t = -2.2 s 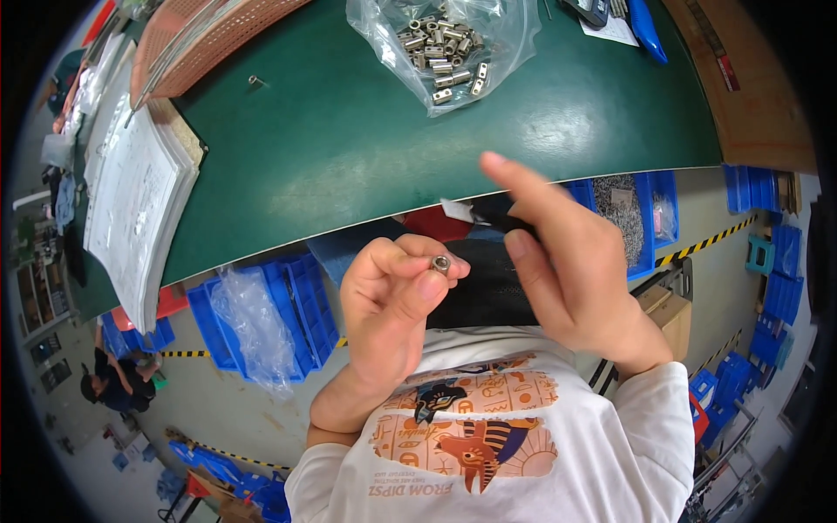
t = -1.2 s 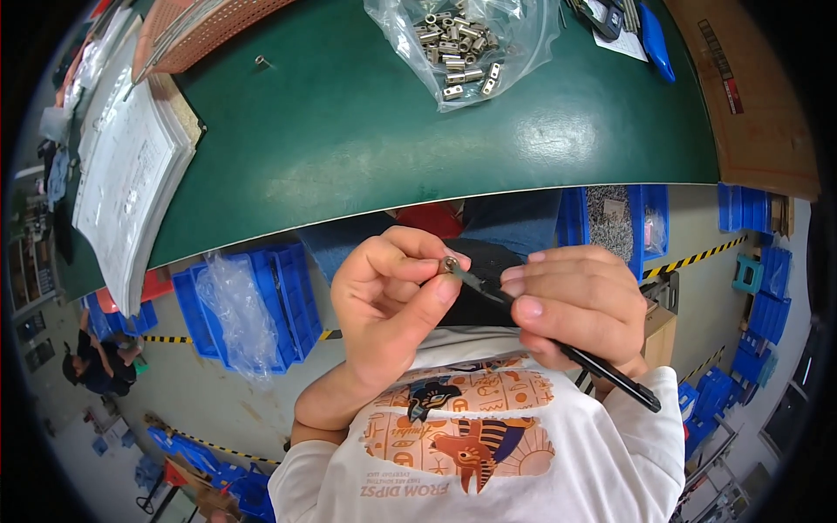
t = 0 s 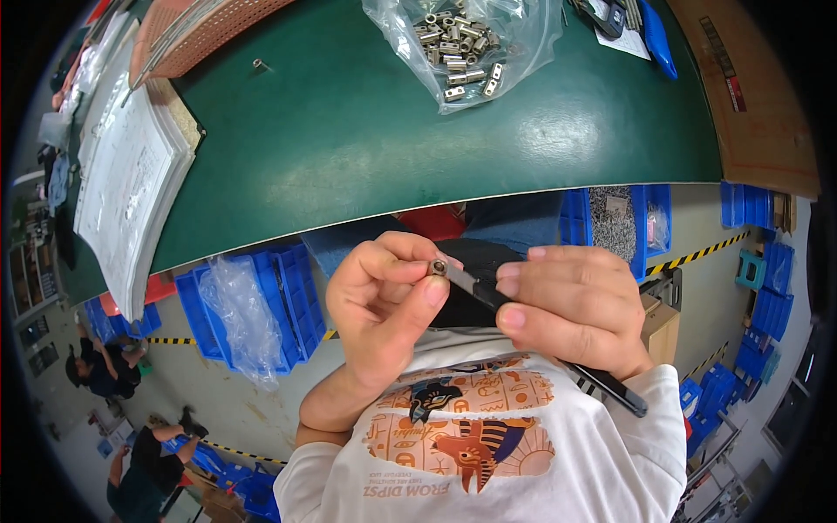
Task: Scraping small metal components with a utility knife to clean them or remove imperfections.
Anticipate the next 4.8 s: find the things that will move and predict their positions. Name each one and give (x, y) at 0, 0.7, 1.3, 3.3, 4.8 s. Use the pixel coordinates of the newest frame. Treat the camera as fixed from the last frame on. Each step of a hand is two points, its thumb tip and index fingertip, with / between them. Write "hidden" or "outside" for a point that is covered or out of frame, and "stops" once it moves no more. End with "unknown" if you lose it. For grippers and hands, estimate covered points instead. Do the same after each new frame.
black utility knife: (544, 335) (546, 329) (550, 333) (553, 351) (556, 348)
small metal sleeve: (438, 268) (442, 275) (446, 274) (450, 283) (449, 282)
left hand: (439, 291)/(417, 278) (440, 299)/(420, 283) (445, 295)/(426, 279) (450, 307)/(432, 292) (449, 302)/(432, 289)
right hand: (511, 324)/(504, 305) (509, 317)/(500, 303) (512, 325)/(508, 305) (506, 329)/(516, 316) (506, 326)/(519, 317)

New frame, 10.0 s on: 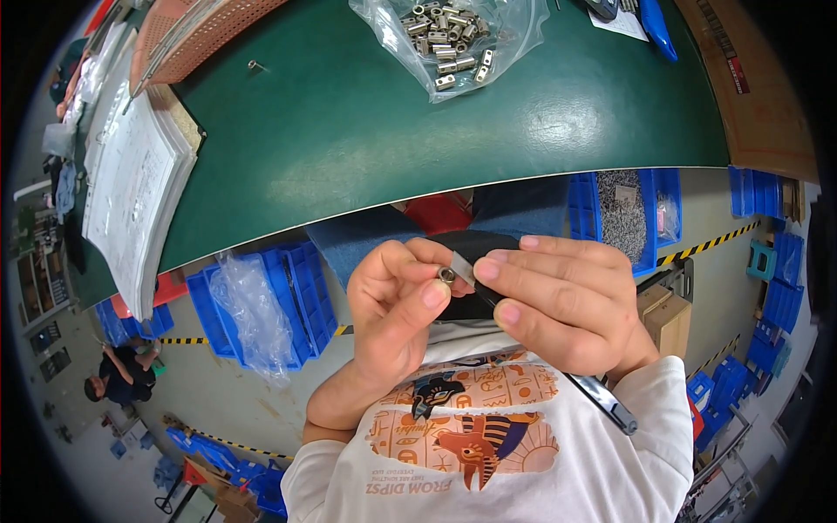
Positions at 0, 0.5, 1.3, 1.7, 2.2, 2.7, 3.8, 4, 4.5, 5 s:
black utility knife: (545, 344) (559, 341) (562, 342) (555, 344) (558, 343) (567, 336) (577, 310) (586, 270) (549, 197) (585, 228)
small metal sleeve: (446, 276) (445, 278) (446, 281) (447, 282) (445, 277) (449, 280) (450, 282) (461, 285) (467, 306) (451, 281)
left hand: (437, 294)/(428, 280) (436, 295)/(430, 279) (436, 296)/(433, 283) (434, 298)/(430, 285) (434, 294)/(433, 283) (437, 294)/(435, 284) (442, 297)/(436, 283) (457, 297)/(444, 283) (460, 312)/(451, 299) (445, 294)/(439, 278)
right hand: (504, 313)/(511, 303) (503, 325)/(516, 310) (505, 328)/(519, 315) (507, 314)/(516, 307) (503, 322)/(514, 311) (505, 321)/(526, 310) (519, 312)/(525, 292) (561, 289)/(538, 271) (532, 228)/(511, 239) (540, 261)/(540, 221)

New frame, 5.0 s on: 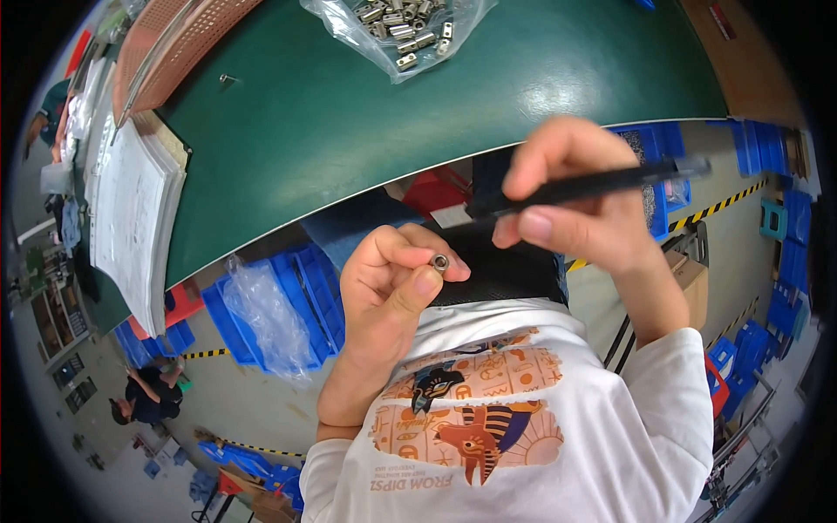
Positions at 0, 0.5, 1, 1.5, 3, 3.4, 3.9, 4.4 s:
black utility knife: (573, 190) (564, 296) (550, 314) (542, 308) (542, 317) (545, 319) (542, 320) (548, 313)
left hand: (434, 277)/(427, 261) (430, 279)/(417, 266) (431, 282)/(415, 267) (427, 281)/(409, 273) stops
right hand: (527, 232)/(522, 188) (505, 311)/(520, 281) (493, 321)/(506, 287) (495, 295)/(506, 275) (492, 310)/(502, 291) (496, 312)/(504, 292) (499, 310)/(503, 294) (497, 303)/(507, 288)

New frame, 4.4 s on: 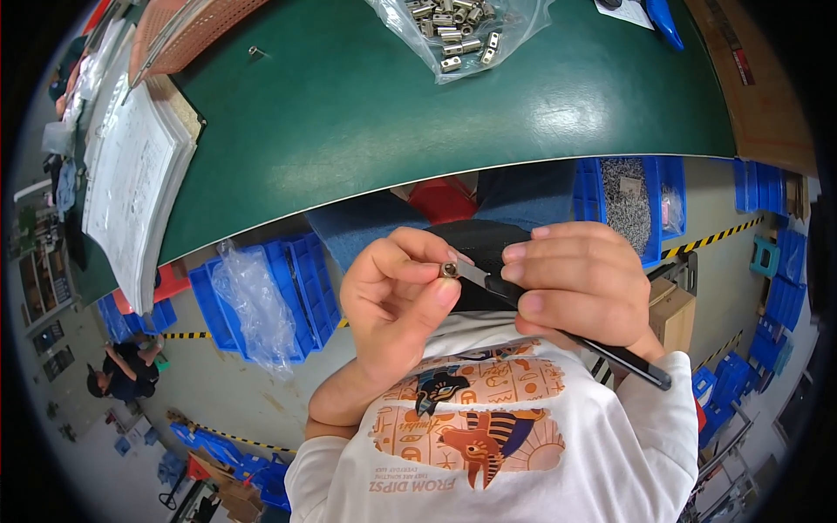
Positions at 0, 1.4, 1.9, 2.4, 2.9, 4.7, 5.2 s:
black utility knife: (562, 324) (585, 314) (574, 343) (574, 338) (605, 294) (548, 254) (567, 313)
small metal sleeve: (449, 269) (457, 284) (454, 289) (451, 286) hidden (233, 65) (233, 65)
left hand: (451, 289)/(428, 276) (459, 289)/(436, 290) (450, 282)/(442, 303) (447, 282)/(444, 301) (234, 85)/(234, 75) (459, 251)/(446, 221) (450, 260)/(445, 231)
right hand: (514, 312)/(528, 297) (530, 327)/(542, 301) (521, 332)/(537, 316) (523, 328)/(535, 312) (558, 278)/(572, 260) (498, 236)/(501, 214) (517, 333)/(504, 290)

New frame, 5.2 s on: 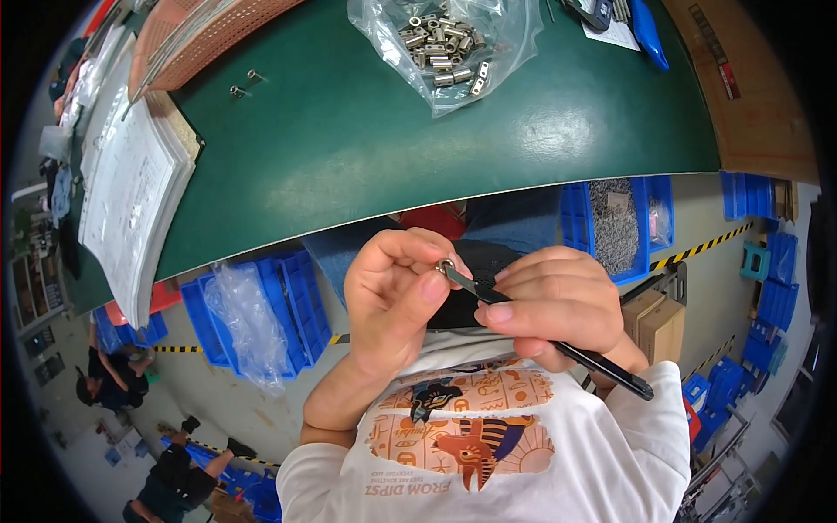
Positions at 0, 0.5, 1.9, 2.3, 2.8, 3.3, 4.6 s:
left hand: (439, 284)/(434, 256) (435, 288)/(429, 265) (431, 280)/(427, 267) (433, 285)/(431, 272) (430, 282)/(436, 269) (433, 284)/(436, 274) (443, 293)/(442, 272)
right hand: (502, 351)/(490, 312) (505, 352)/(490, 314) (501, 327)/(494, 312) stops

